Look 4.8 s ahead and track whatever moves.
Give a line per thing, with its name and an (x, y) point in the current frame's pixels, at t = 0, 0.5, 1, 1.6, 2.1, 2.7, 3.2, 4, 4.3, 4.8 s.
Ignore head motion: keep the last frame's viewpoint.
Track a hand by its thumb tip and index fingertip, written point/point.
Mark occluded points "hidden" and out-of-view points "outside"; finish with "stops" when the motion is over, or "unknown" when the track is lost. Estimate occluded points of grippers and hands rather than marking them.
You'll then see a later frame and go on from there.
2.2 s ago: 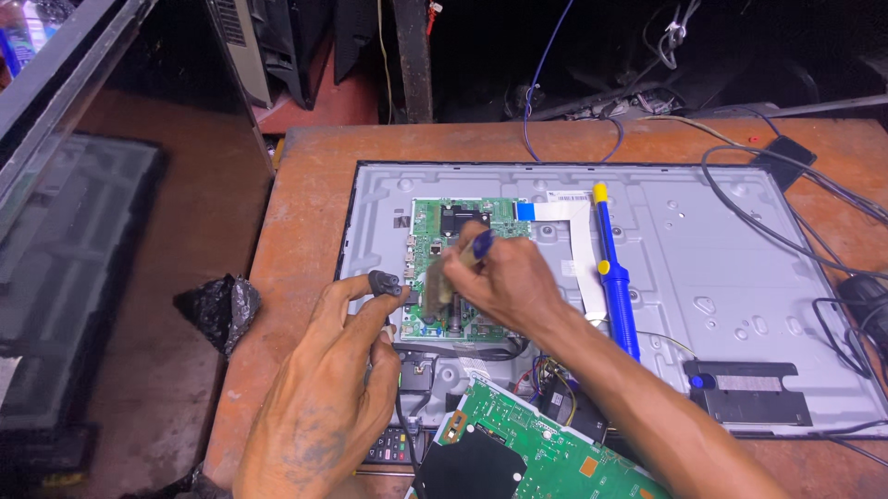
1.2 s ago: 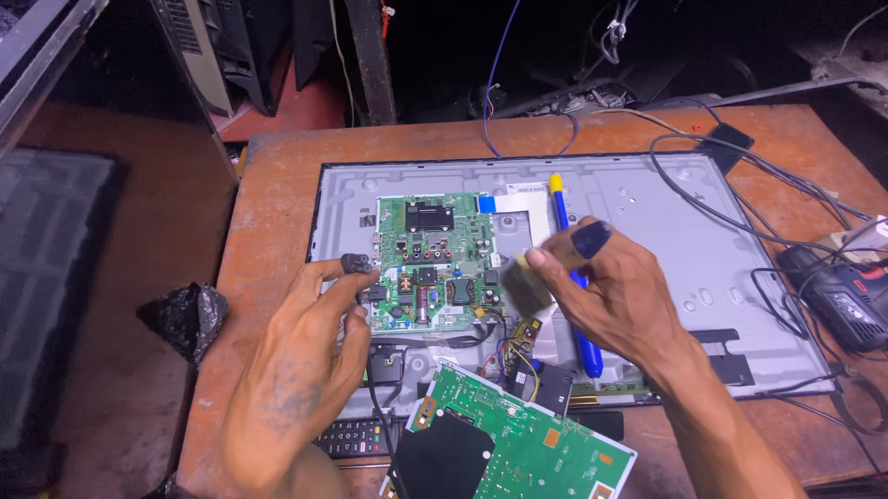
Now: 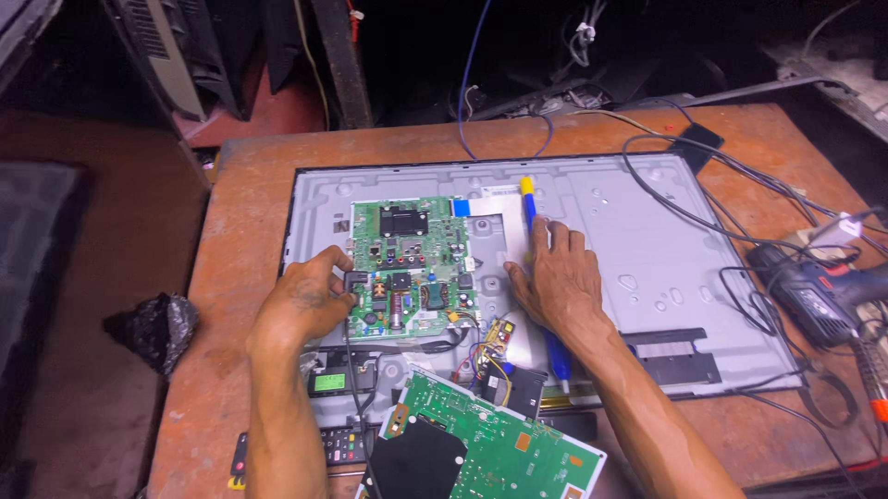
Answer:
paintbrush with cream handle and blue tip: (544, 225) (568, 299) stops
black power cord with angled plug: (343, 284) (339, 296) (334, 300) (338, 304) (343, 301) (344, 298) stops
left hand: (349, 309)/(349, 281) (331, 311)/(339, 286) (312, 327)/(323, 306) (330, 325)/(331, 304) (335, 321)/(332, 307) (340, 319)/(336, 305) stops
right hand: (510, 273)/(537, 230) (452, 309)/(463, 275) (472, 316)/(487, 284) (471, 311)/(478, 292) (470, 317)/(480, 290) (469, 316)/(477, 291) stops

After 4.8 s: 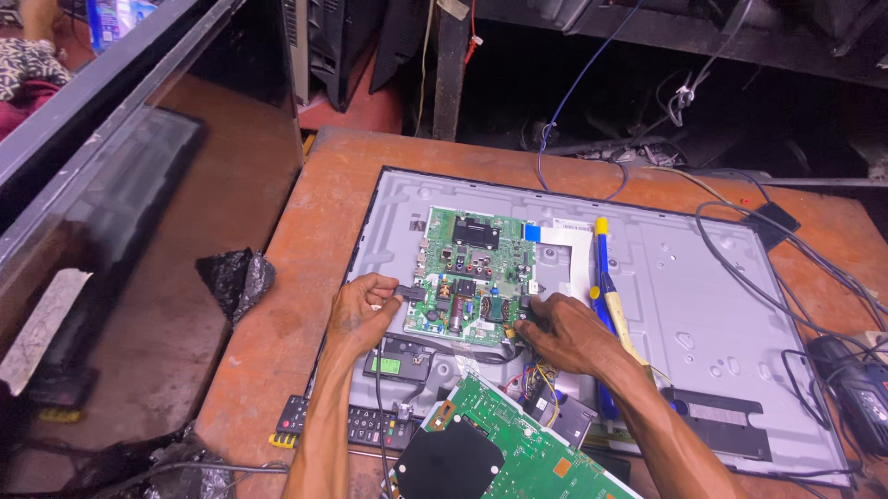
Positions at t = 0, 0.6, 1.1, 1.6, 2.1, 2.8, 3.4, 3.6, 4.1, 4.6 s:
left hand: (399, 307)/(399, 294) (402, 309)/(398, 295) (400, 309)/(396, 295) (397, 306)/(387, 279) (395, 309)/(386, 278) (392, 309)/(385, 282) (395, 309)/(386, 282) (395, 311)/(388, 283) (402, 311)/(400, 274) (537, 329)/(551, 299)
right hand: (520, 332)/(531, 316) (520, 330)/(531, 314) (520, 329)/(529, 316) (524, 330)/(530, 319) (527, 330)/(529, 316) (567, 419)/(575, 417) (573, 417)/(577, 410) (587, 417)/(585, 408) (596, 418)/(597, 395) (611, 372)/(627, 348)

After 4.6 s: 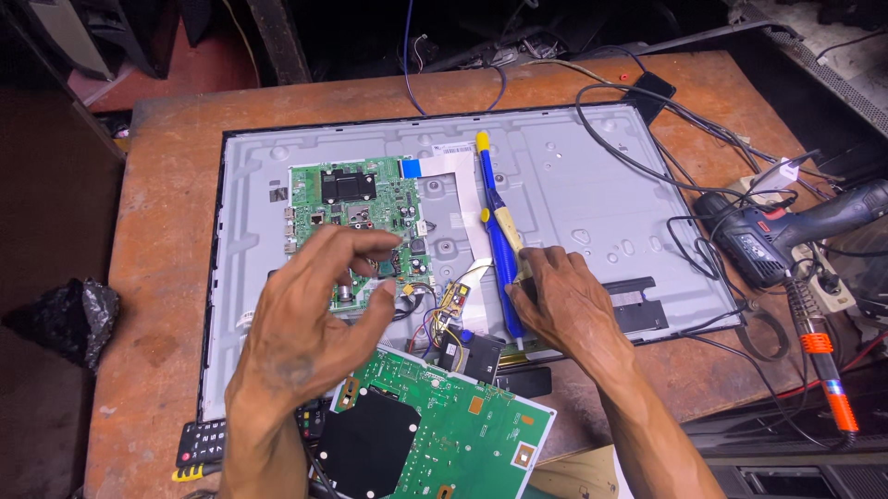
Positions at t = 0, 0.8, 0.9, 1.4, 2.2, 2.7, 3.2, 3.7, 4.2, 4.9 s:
paintbrush with cream handle and blue tip: (515, 245) (502, 254) (502, 254) (522, 248) (541, 285) (538, 294) (515, 274) (508, 265) (505, 265) (512, 256)
blue and yellow desoldering pump: (494, 218) (491, 218) (491, 219) (493, 216) (506, 249) (504, 259) (493, 244) (485, 237) stops
left hand: (389, 290)/(396, 253) (389, 307)/(387, 270) (385, 306)/(382, 269) (394, 312)/(391, 273) (395, 334)/(387, 297) (383, 338)/(378, 292) (384, 340)/(378, 293) (383, 337)/(377, 294) (368, 334)/(360, 292) (361, 334)/(353, 283)
right hand: (513, 294)/(525, 265) (489, 290)/(514, 259) (492, 291)/(513, 256) (507, 292)/(526, 254) (528, 325)/(536, 285) (525, 331)/(533, 291) (505, 315)/(519, 280) (501, 310)/(513, 268) (494, 315)/(515, 263) (483, 319)/(495, 276)

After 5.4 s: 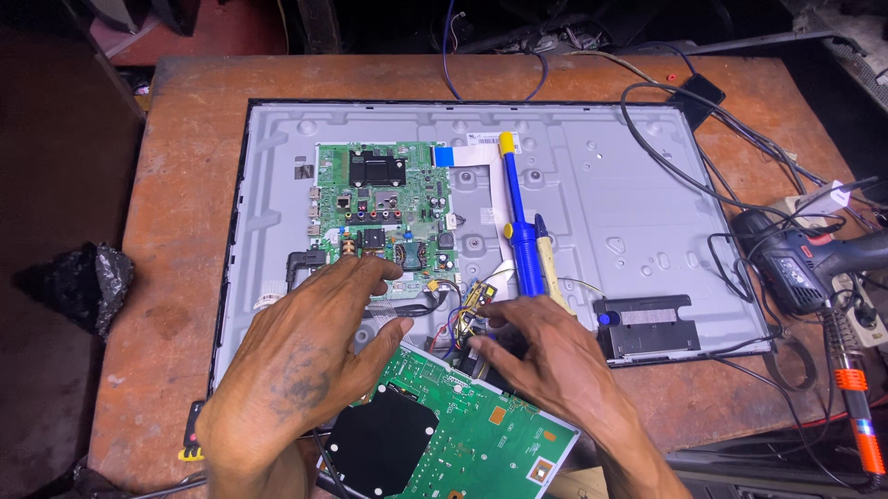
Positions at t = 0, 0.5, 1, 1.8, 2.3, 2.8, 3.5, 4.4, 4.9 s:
screwdriver with yellow and black handle: (190, 455) (190, 455) hidden hidden hidden hidden hidden hidden (192, 316)
left hand: (399, 334)/(398, 281) (401, 331)/(399, 279) (394, 328)/(384, 281) (388, 315)/(387, 276) (427, 317)/(435, 297) (364, 365)/(365, 334) (392, 403)/(401, 363) (302, 383)/(315, 351) (322, 384)/(332, 348)
right hand: (477, 352)/(486, 320) (508, 328)/(491, 311) (502, 331)/(491, 315) (489, 364)/(480, 336) (518, 390)/(499, 357) (538, 393)/(529, 354) (330, 433)/(312, 419) (343, 392)/(359, 368) (347, 349)/(329, 307)

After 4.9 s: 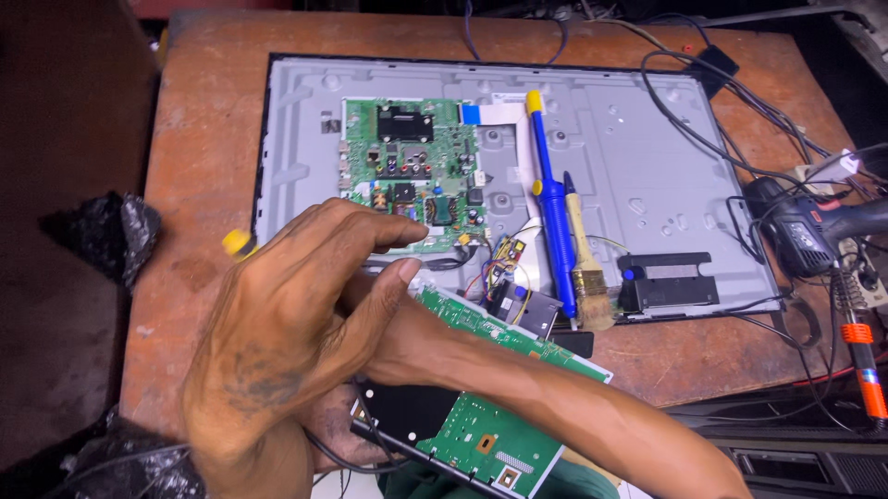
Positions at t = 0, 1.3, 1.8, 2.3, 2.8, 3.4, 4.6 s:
screwdriver with yellow and black handle: (241, 244) (575, 208) (560, 218) (537, 216) (568, 206) stops
left hand: (411, 271)/(415, 243) (516, 238)/(524, 219) (515, 237)/(520, 219) (512, 238)/(527, 211) (511, 237)/(515, 217) (508, 240)/(514, 217) (511, 248)/(520, 219)
right hand: (382, 290)/(363, 250) (539, 247)/(613, 194) (525, 256)/(590, 203) (524, 249)/(557, 195) (544, 230)/(567, 170) (585, 213)/(564, 177) (572, 221)/(560, 181)

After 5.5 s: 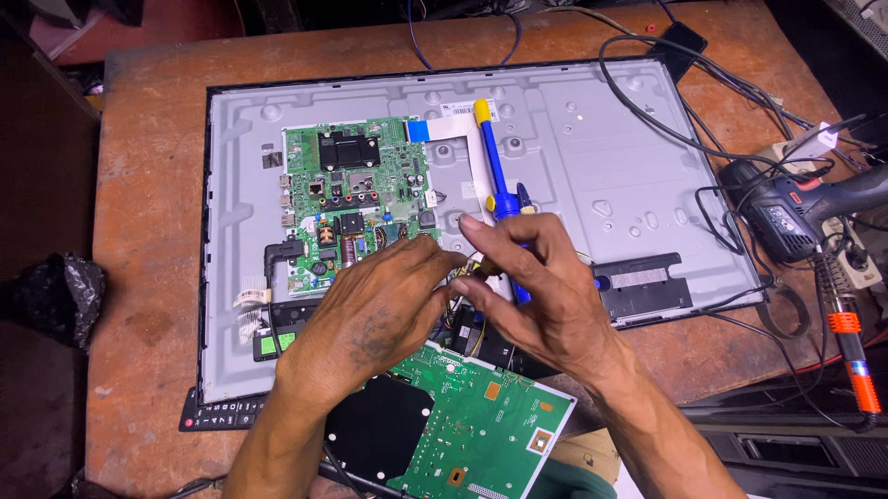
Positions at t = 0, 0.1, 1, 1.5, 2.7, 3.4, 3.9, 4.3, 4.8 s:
screwdriver with yellow and black handle: (486, 263) (483, 258) (482, 250) (484, 256) (584, 252) (594, 260) (554, 240) stops
small yellowish circuit board with wires: (463, 272) (460, 277) hidden hidden (466, 278) (474, 285) (484, 288) (494, 294) (492, 291)
left hand: (444, 296)/(459, 274) (446, 297)/(464, 269) (458, 287)/(451, 283) (460, 286)/(450, 287) (435, 308)/(437, 306) (447, 305)/(441, 314) (456, 309)/(452, 316) (461, 312)/(460, 315) (467, 311)/(464, 313)
right hand: (468, 287)/(476, 228) (470, 284)/(482, 222) (472, 287)/(480, 229) (471, 283)/(477, 231) (563, 263)/(607, 203) (571, 271)/(609, 219) (533, 246)/(535, 214) (532, 251)/(535, 217) (536, 247)/(544, 212)

